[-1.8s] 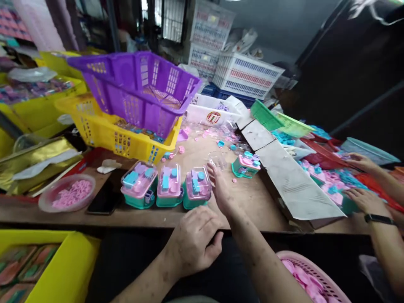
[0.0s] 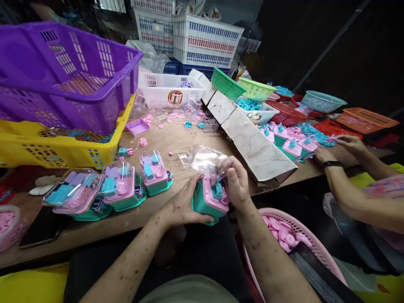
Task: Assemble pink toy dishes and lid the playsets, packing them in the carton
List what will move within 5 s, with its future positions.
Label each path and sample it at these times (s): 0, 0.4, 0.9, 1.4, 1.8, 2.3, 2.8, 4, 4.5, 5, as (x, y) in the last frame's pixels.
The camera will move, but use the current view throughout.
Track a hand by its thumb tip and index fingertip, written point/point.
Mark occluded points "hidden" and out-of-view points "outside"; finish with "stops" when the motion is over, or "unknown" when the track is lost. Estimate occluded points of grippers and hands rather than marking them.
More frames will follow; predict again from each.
teal and pink toy playset: (210, 199) (200, 188) (203, 187) (205, 186) (204, 188) (204, 188) (206, 188) (209, 190) (209, 191) (186, 188)
clear plastic lid: (208, 161) (213, 174) (190, 177) (208, 165) (210, 177) (184, 189) (183, 191) (182, 190) (185, 192) (188, 182)
left hand: (211, 222)/(204, 174) (204, 212)/(188, 173) (203, 208)/(187, 172) (199, 212)/(184, 171) (196, 212)/(186, 173) (194, 219)/(186, 173) (195, 216)/(184, 176) (199, 217)/(186, 180) (199, 216)/(186, 179) (186, 209)/(181, 174)
right hand: (229, 169)/(222, 175) (217, 153)/(215, 167) (193, 174)/(192, 160) (213, 163)/(205, 149) (220, 177)/(207, 160) (187, 206)/(183, 170) (177, 191)/(177, 176) (179, 195)/(174, 179) (182, 196)/(179, 177) (203, 180)/(194, 165)

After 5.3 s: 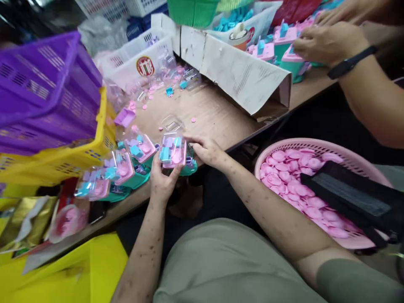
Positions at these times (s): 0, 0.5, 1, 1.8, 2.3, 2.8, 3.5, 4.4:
clear plastic lid: (172, 149) (170, 147) (169, 149) (158, 155) (159, 154) (161, 154) (158, 155) (160, 157)
left hand: (182, 164)/(166, 149) (178, 162)/(167, 155) (182, 165)/(155, 144) (188, 170)/(162, 145) (188, 168)/(169, 145) stops
right hand: (193, 147)/(175, 138) (193, 145)/(179, 137) (173, 139)/(165, 127) (153, 150)/(150, 147) (156, 151)/(154, 150) (155, 153)/(155, 152) (150, 154)/(151, 147) (159, 156)/(149, 151)

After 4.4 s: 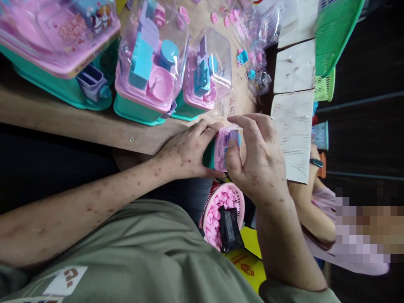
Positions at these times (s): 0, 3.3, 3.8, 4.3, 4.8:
lidded teal and pink playset: (57, 46) outside hidden hidden hidden
lidded teal and pink playset: (150, 67) (150, 67) (150, 67) (150, 67) (149, 91)

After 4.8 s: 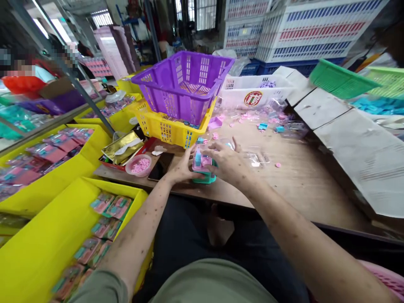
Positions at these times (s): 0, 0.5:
right hand: (208, 162)/(200, 152) (209, 151)/(206, 146)

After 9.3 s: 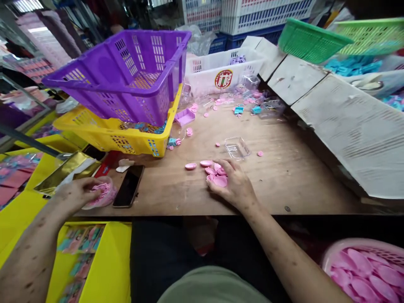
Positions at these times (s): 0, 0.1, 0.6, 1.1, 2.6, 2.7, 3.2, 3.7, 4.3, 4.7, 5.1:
handful of pink toy dishes: (215, 173) (216, 174) (214, 174) (211, 170) (209, 171) (208, 170) (208, 169) (205, 172) (200, 169) (204, 169) (206, 169)
pinch of tiny pink handles: (98, 189) (96, 187) (182, 168) (182, 163) (177, 165) stops
left hand: (104, 188)/(100, 187) (100, 186)/(94, 187) (184, 169)/(186, 168) (179, 168)/(186, 165) (184, 178)/(187, 175) (184, 176)/(186, 176) (178, 170)/(179, 169) (174, 167)/(176, 166) (188, 172)/(188, 164) (178, 165)/(178, 164) (179, 177)/(178, 176)
right hand: (211, 179)/(212, 162) (211, 180)/(211, 162) (205, 186)/(203, 177) (207, 179)/(208, 178) (207, 179)/(212, 181) (209, 178)/(212, 179) (208, 179)/(209, 179) (200, 151)/(206, 156) (196, 178)/(192, 177) (198, 175)/(198, 175) (201, 171)/(203, 171)

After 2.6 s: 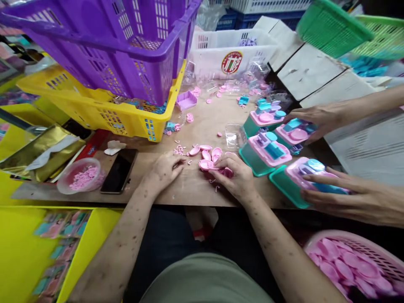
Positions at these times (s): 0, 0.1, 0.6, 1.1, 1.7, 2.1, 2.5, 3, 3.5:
handful of pink toy dishes: (211, 161) (211, 160) (210, 158) (207, 161) (203, 158) (206, 159) stops
left hand: (182, 166)/(185, 164) (182, 164)/(183, 165) (177, 157)/(178, 157) (173, 154)/(174, 153) (191, 160)/(190, 152) (178, 152)/(177, 150) (176, 165)/(175, 163) (197, 158)/(196, 154) (200, 160)/(198, 157)
right hand: (210, 169)/(214, 172) (212, 168)/(215, 169) (210, 169)/(211, 169) (204, 138)/(209, 144) (197, 167)/(194, 166) (201, 164)/(200, 164) (204, 160)/(206, 161) (199, 169)/(198, 168) (199, 170)/(199, 170)

